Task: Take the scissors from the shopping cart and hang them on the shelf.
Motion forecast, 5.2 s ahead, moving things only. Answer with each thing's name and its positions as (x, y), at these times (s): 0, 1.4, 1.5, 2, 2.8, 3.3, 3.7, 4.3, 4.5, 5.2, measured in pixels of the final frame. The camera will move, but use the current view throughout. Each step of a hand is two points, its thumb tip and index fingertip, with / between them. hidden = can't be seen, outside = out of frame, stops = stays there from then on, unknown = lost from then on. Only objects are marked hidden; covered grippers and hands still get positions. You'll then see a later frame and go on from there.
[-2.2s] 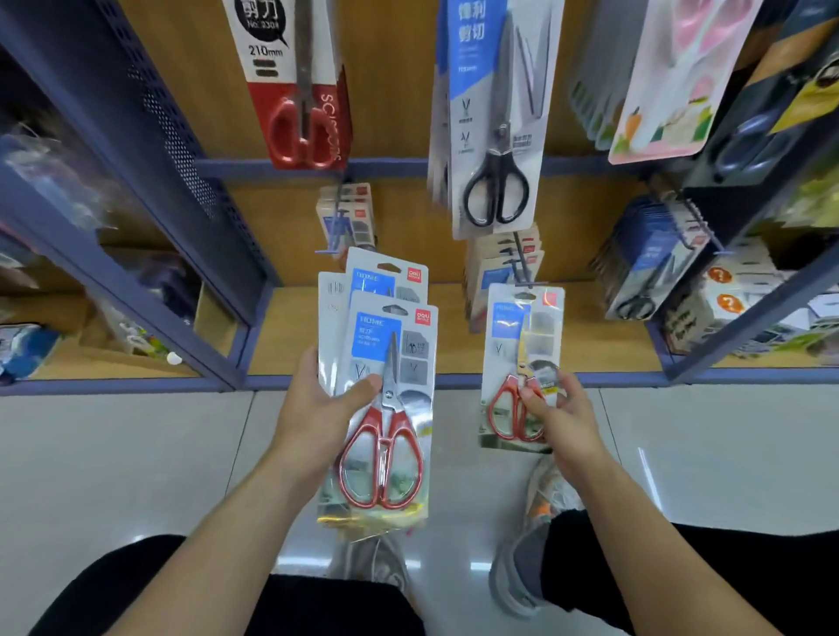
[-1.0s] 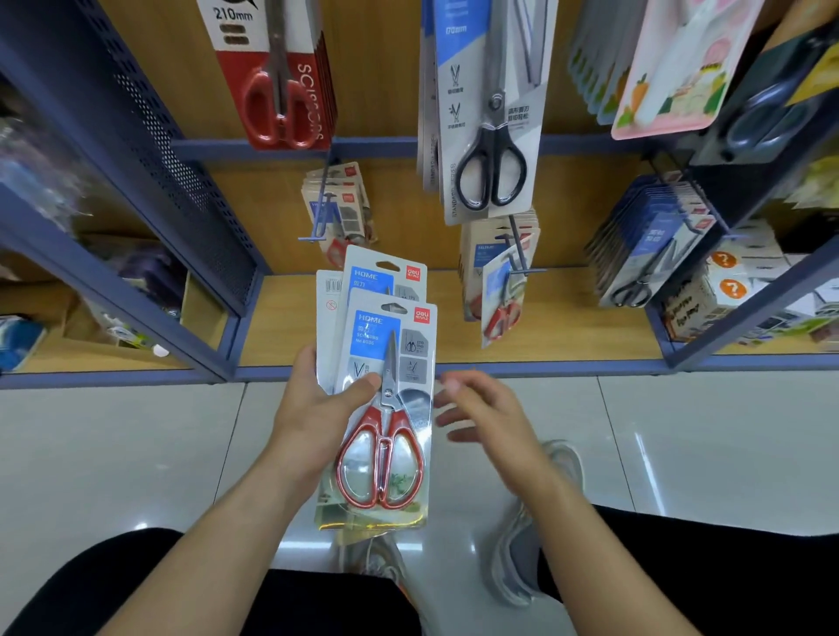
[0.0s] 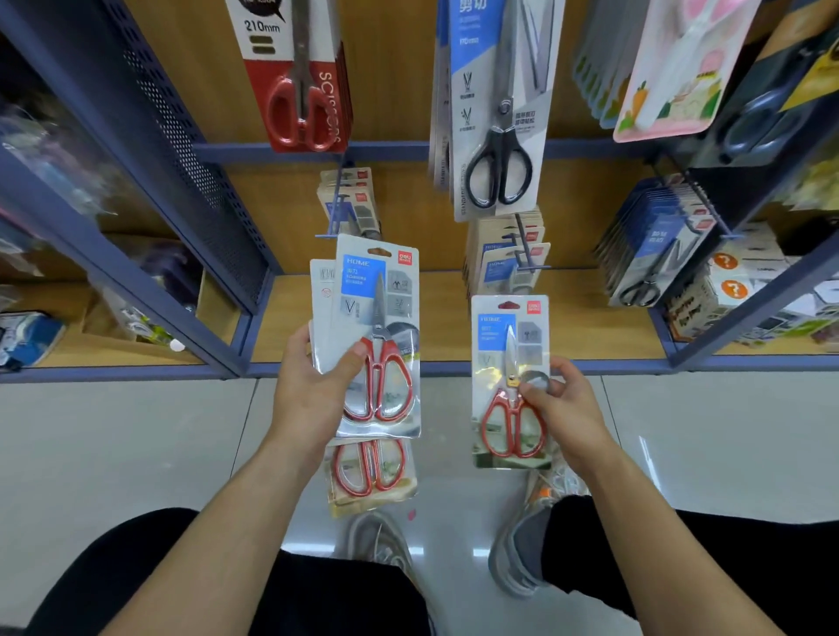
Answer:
red-handled scissors pack: (511, 382) (507, 282) (507, 282) (507, 282) hidden hidden hidden hidden hidden hidden
red-handled scissors pack: (378, 336) (405, 348) (408, 348) (439, 342) (521, 332) (511, 300) (510, 286) stops
red-handled scissors pack: (324, 304) (362, 307) (365, 307) (374, 344) (389, 352) (394, 357) (405, 364) (466, 346) (443, 360) (433, 365)
red-handled scissors pack: (370, 469) (386, 477) (389, 478) (382, 477) (379, 475) (379, 480) (380, 481) (388, 404) (393, 409) (393, 419)
left hand: (364, 340)/(333, 316) (389, 348)/(361, 321) (393, 350)/(366, 324) (370, 345)/(352, 321) (367, 346)/(349, 321) (374, 347)/(355, 327) (389, 355)/(361, 329) (375, 343)/(373, 325) (385, 343)/(387, 320) (394, 326)/(392, 323)
right hand: (519, 387)/(529, 365) (515, 330)/(514, 325) (473, 351)/(465, 351) (453, 367)/(458, 348) (533, 347)/(540, 334) (522, 315)/(538, 301) (429, 349)/(426, 353) (470, 322)/(474, 316) (441, 331)/(442, 339) (414, 361)/(444, 309)

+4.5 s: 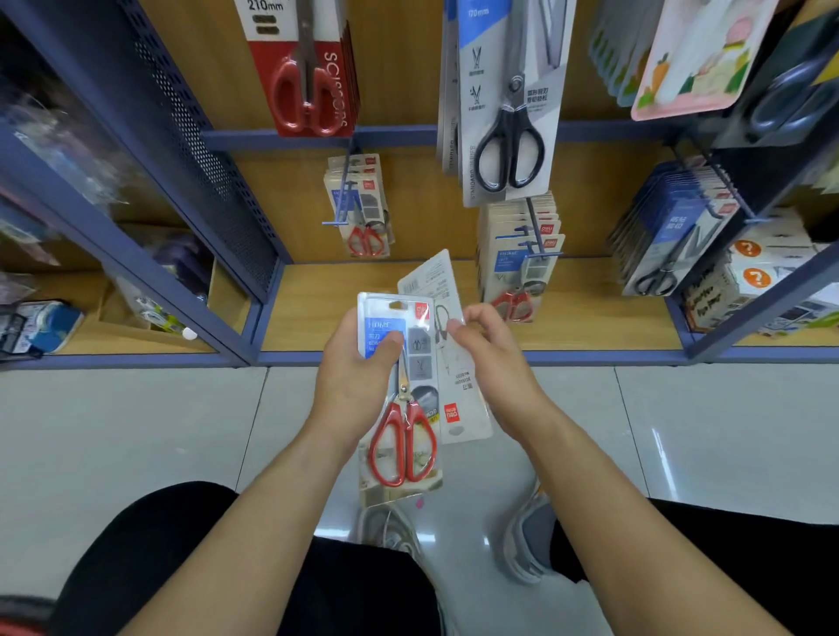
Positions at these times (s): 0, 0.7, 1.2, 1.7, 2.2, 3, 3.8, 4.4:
red-handled scissors pack: (450, 348) (440, 353) (441, 352) (499, 387) (412, 378) (377, 297) (364, 233) (359, 215)
red-handled scissors pack: (400, 397) (400, 408) (391, 411) (385, 405) (362, 337) (281, 351) (300, 341) (421, 361)
left hand: (392, 330)/(394, 307) (401, 313)/(399, 311) (386, 317)/(375, 304) (385, 326)/(395, 320) (394, 340)/(383, 316) (267, 286)/(270, 282) (279, 275)/(283, 270) (398, 317)/(391, 306)
right hand: (449, 318)/(450, 327) (422, 349)/(453, 297) (483, 364)/(494, 340) (509, 310)/(519, 313) (429, 336)/(455, 297) (392, 292)/(387, 291) (374, 235)/(387, 238) (432, 356)/(428, 344)

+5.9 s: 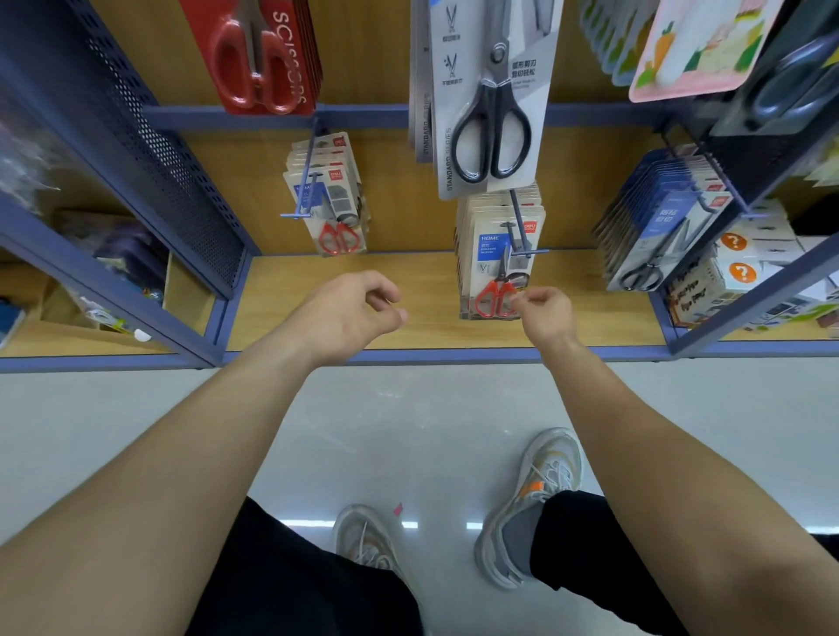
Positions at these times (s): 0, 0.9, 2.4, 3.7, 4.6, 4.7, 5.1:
red-handled scissors pack: (501, 271) (496, 270) (321, 273) (131, 257) hidden hidden hidden
left hand: (406, 308)/(401, 298) (419, 294)/(415, 287) (249, 298)/(243, 292) outside outside outside outside
right hand: (513, 293)/(525, 293) (480, 276)/(507, 275) (339, 281)/(344, 277) outside outside outside outside

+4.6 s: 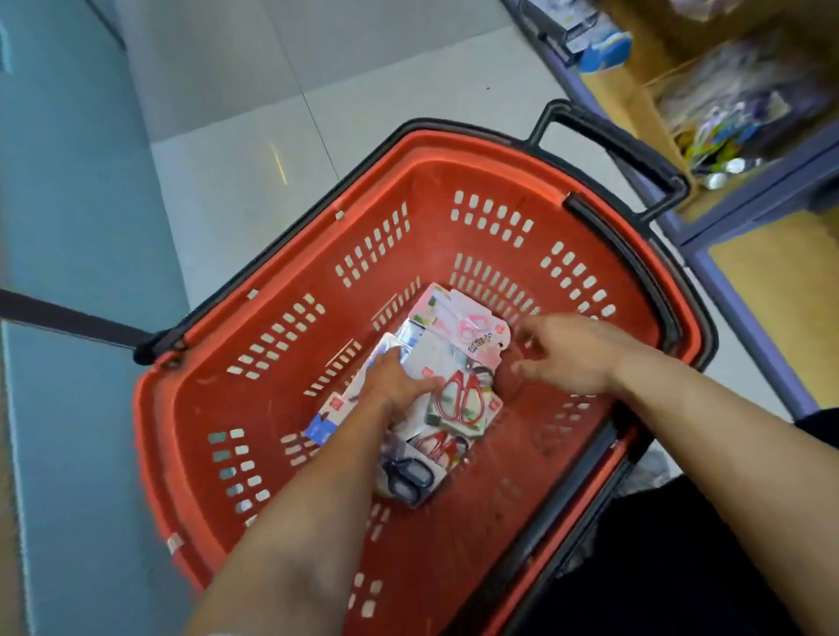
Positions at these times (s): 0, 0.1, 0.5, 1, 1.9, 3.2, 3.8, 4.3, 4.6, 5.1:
red-handled scissors pack: hidden hidden hidden hidden (383, 190) (484, 257) (460, 289) (448, 323) (444, 285) (407, 219)
red-handled scissors pack: (448, 380) (452, 380) (456, 382) (439, 355) (457, 297) (536, 266) (547, 251) (502, 213) (517, 192) (537, 253)
red-handled scissors pack: hidden hidden hidden hidden (537, 411) (514, 400) (536, 387) (568, 417) (564, 403) (543, 404)
red-handled scissors pack: hidden hidden hidden hidden (505, 472) (485, 435) (501, 425) (548, 460) (541, 446) (514, 446)
pink scissors pack: (461, 323) (461, 323) (461, 323) (493, 333) hidden hidden hidden hidden hidden hidden
left hand: (449, 379)/(400, 355) (461, 381)/(407, 354) (475, 373)/(447, 362) (434, 368)/(423, 339) (441, 315)/(425, 280) (500, 320)/(490, 261) (440, 333)/(419, 249) (391, 342)/(419, 277) (380, 280)/(349, 157) (349, 227)/(340, 207)
right hand: (512, 365)/(519, 344) (504, 368)/(513, 345) (473, 350)/(480, 325) (477, 327)/(485, 311) (463, 329)/(491, 280) (518, 269)/(522, 255) (559, 239)/(552, 241) (560, 258)/(547, 259) (565, 247)/(558, 244) (564, 249)/(553, 255)

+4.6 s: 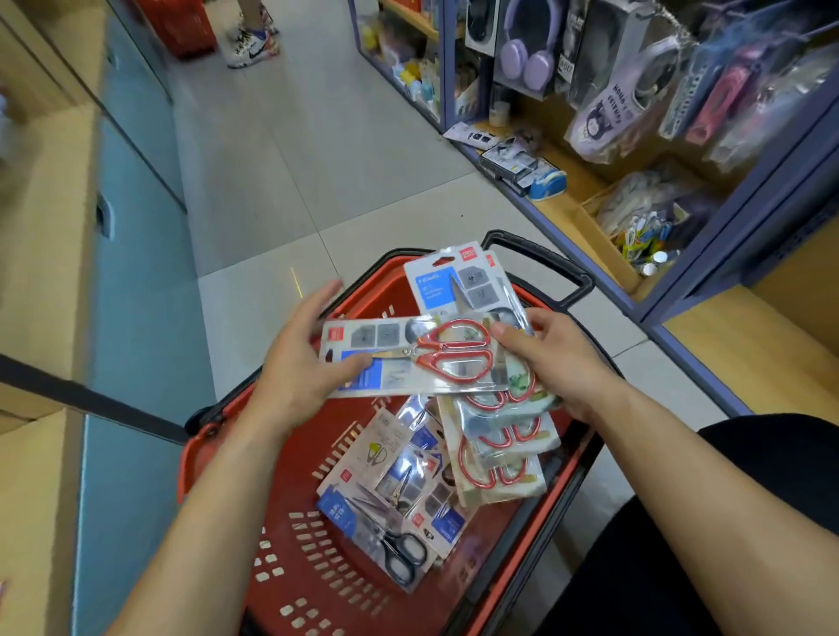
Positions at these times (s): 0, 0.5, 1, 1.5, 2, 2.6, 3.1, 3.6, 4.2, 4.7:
red-handled scissors pack: (413, 355) (384, 313) (453, 340) (476, 326) (546, 264) outside outside outside outside outside
red-handled scissors pack: (456, 291) (477, 329) (496, 301) (509, 272) (471, 244) outside outside outside outside outside
red-handled scissors pack: (511, 439) (497, 443) (500, 444) (485, 430) (513, 391) outside outside outside outside outside
red-handled scissors pack: (498, 476) (478, 479) (485, 481) (472, 466) (514, 425) outside outside outside outside outside
left hand: (368, 355)/(345, 279) (346, 321)/(340, 309) (407, 320)/(406, 308) (449, 333)/(451, 304) (492, 277)/(476, 253) outside outside outside outside outside
right hand: (491, 323)/(492, 323) (493, 325)/(491, 330) (487, 322)/(488, 322) (507, 309)/(491, 313) (541, 286)/(534, 282) outside outside outside outside outside

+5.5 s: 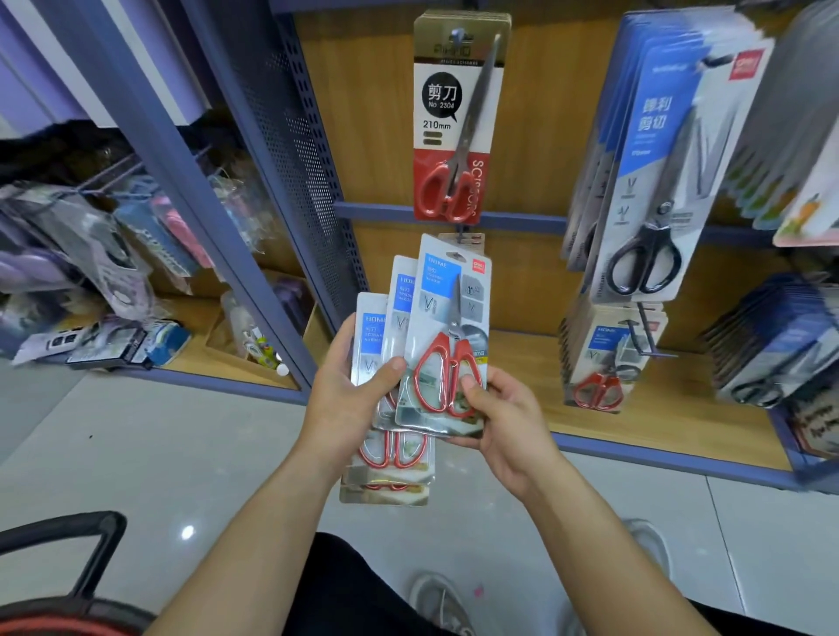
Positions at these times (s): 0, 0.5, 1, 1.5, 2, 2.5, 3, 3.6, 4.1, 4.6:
red-handled scissors pack: (448, 336) (533, 374) (634, 439) (623, 416) (630, 409) (619, 375) stops
red-handled scissors pack: (400, 328) (450, 351) (549, 398) (551, 381) (569, 376) (571, 380) (567, 366) (471, 350) (460, 318) (453, 279)
red-handled scissors pack: (387, 439) (407, 436) (490, 432) (497, 421) (513, 416) (516, 422) (507, 408) (372, 367) (386, 359) (411, 359)
red-handled scissors pack: (384, 493) (400, 499) (481, 533) (498, 517) (518, 514) (520, 514) (507, 514) (364, 460) (383, 447) (377, 381)
left hand: (404, 356)/(382, 314) (427, 357)/(409, 312) (522, 401)/(503, 349) (522, 389)/(503, 339) (536, 385)/(519, 334) (537, 388)/(519, 340) (509, 378)/(500, 336) (371, 341)/(359, 304) (381, 332)/(363, 299) (407, 338)/(379, 304)
right hand: (460, 380)/(451, 375) (546, 430)/(541, 416) (646, 484)/(643, 475) (633, 448)/(630, 444) (647, 442)/(644, 436) (623, 438)/(651, 430) (563, 403)/(563, 401) (481, 388)/(484, 373) (466, 349)/(472, 351) (428, 375)/(432, 363)

